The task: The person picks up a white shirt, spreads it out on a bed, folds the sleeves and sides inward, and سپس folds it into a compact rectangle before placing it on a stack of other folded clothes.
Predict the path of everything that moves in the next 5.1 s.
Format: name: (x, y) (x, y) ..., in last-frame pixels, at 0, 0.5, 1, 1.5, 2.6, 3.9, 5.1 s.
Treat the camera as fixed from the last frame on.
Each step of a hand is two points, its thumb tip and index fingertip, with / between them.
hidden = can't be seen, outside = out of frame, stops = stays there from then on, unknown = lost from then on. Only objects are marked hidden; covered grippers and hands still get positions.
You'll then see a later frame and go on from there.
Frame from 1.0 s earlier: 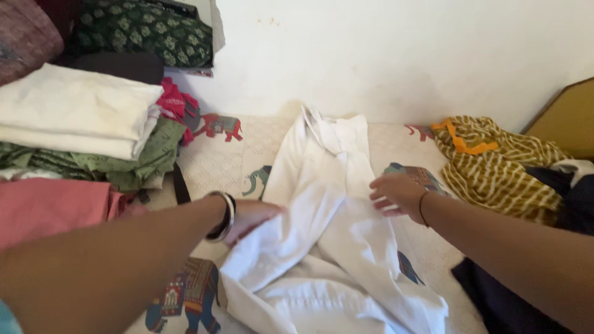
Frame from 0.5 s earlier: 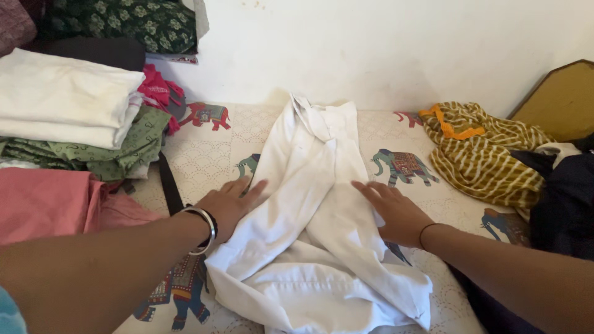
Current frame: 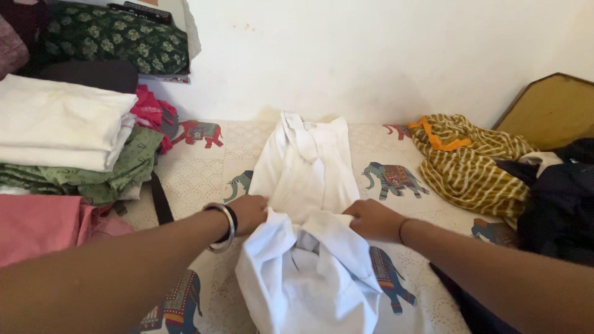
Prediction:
white collared shirt: (308, 227) (312, 230) (306, 236) (308, 221) (304, 222) (308, 194) (301, 207)
left hand: (265, 225)/(272, 218) (279, 210)/(273, 222) (274, 194)/(266, 204) (277, 179)/(274, 186) (266, 175)/(256, 177) (256, 165)/(268, 151) (264, 203)/(263, 211)
right hand: (355, 228)/(343, 223) (347, 229)/(340, 250) (344, 197)/(338, 205) (355, 194)/(354, 202) (358, 170)/(359, 183) (359, 172)/(357, 162) (346, 207)/(349, 216)

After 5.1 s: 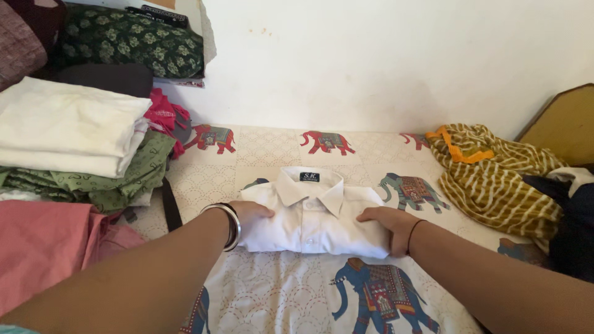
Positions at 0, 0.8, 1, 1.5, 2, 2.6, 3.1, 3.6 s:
white collared shirt: (312, 217) (273, 172) (237, 146) (71, 100) (51, 119) (54, 126) (50, 121) (99, 128)
left hand: (274, 212)/(273, 220) (221, 155)/(221, 156) (181, 136)/(176, 138) outside (21, 122)/(13, 119) (13, 132)/outside (21, 77)/(3, 63) outside
right hand: (359, 219)/(361, 229) (317, 162)/(312, 159) (280, 136)/(272, 133) (140, 94)/(138, 99) (71, 122)/(89, 104) (75, 138)/(90, 119) (85, 102)/(103, 79) outside

